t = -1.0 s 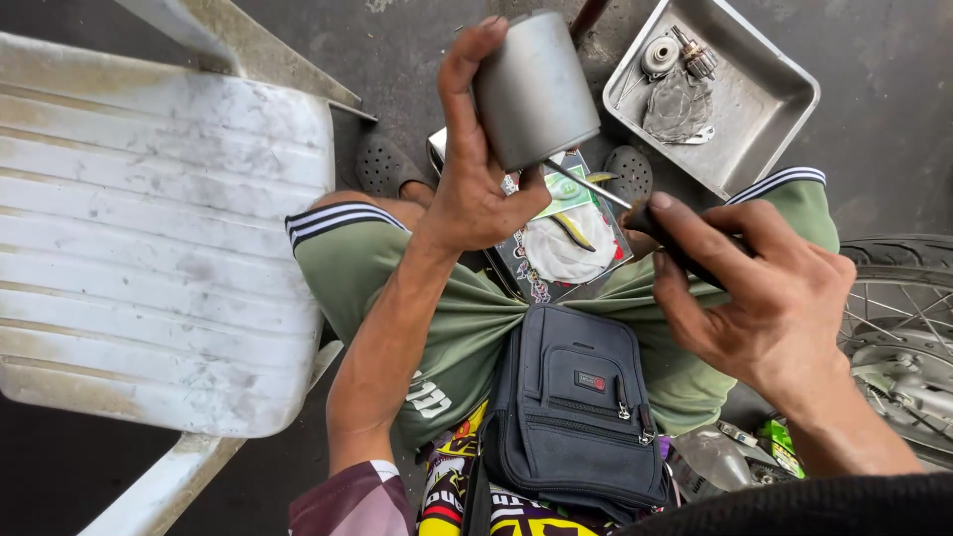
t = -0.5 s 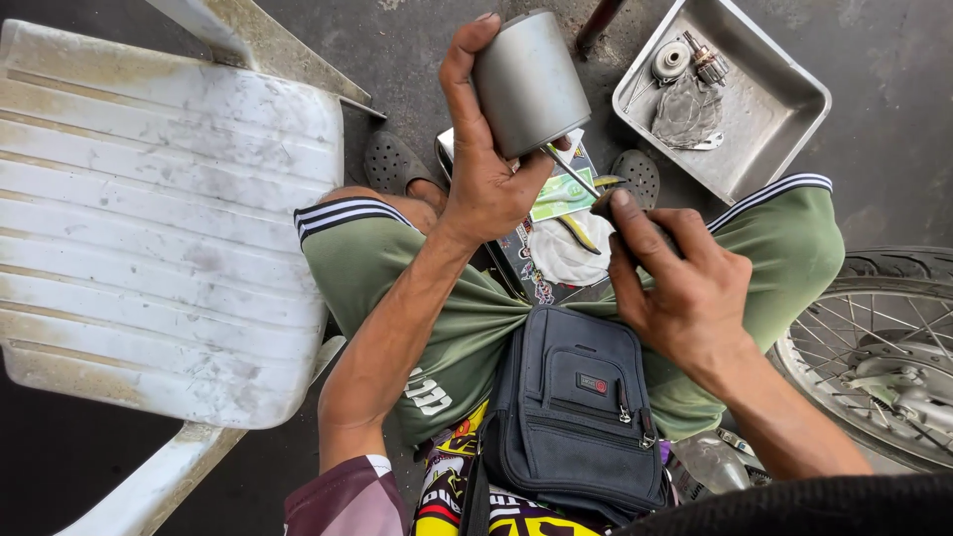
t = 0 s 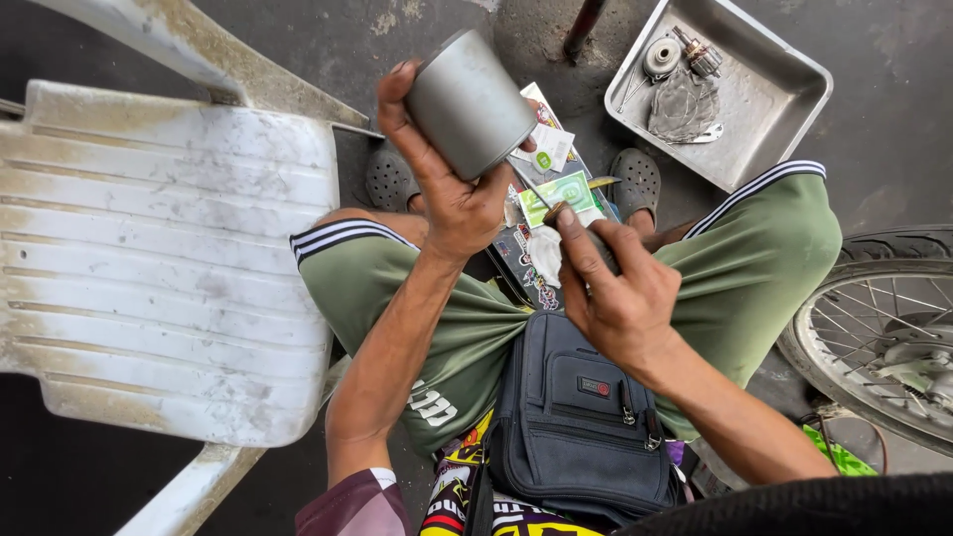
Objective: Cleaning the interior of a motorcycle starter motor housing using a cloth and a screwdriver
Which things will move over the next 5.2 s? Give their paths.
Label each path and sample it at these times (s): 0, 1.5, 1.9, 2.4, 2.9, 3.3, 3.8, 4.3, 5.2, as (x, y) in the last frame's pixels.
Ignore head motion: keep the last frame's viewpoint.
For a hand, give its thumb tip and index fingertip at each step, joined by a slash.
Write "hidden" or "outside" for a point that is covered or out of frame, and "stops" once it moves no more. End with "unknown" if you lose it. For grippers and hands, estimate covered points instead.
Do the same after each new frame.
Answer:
gray cylindrical metal motor housing: (469, 106) (460, 102) (499, 100) (515, 98) (520, 110) (468, 104) (481, 115) (496, 110) (515, 117)
black-handled screwdriver: (555, 214) (536, 218) (543, 199) (558, 201) (572, 204) (641, 240) (513, 209) (518, 212) (534, 224)
left hand: (505, 150)/(414, 76) (497, 156)/(398, 85) (522, 143)/(436, 60) (528, 149)/(451, 52) (531, 158)/(456, 63) (480, 137)/(396, 60) (486, 150)/(408, 64) (501, 160)/(435, 55) (526, 167)/(460, 72)
right hand: (576, 238)/(565, 212) (541, 241)/(546, 218) (549, 220)/(551, 196) (571, 228)/(565, 203) (583, 235)/(581, 201) (644, 268)/(651, 227) (512, 237)/(517, 219) (506, 229)/(513, 216) (542, 163)/(544, 169)

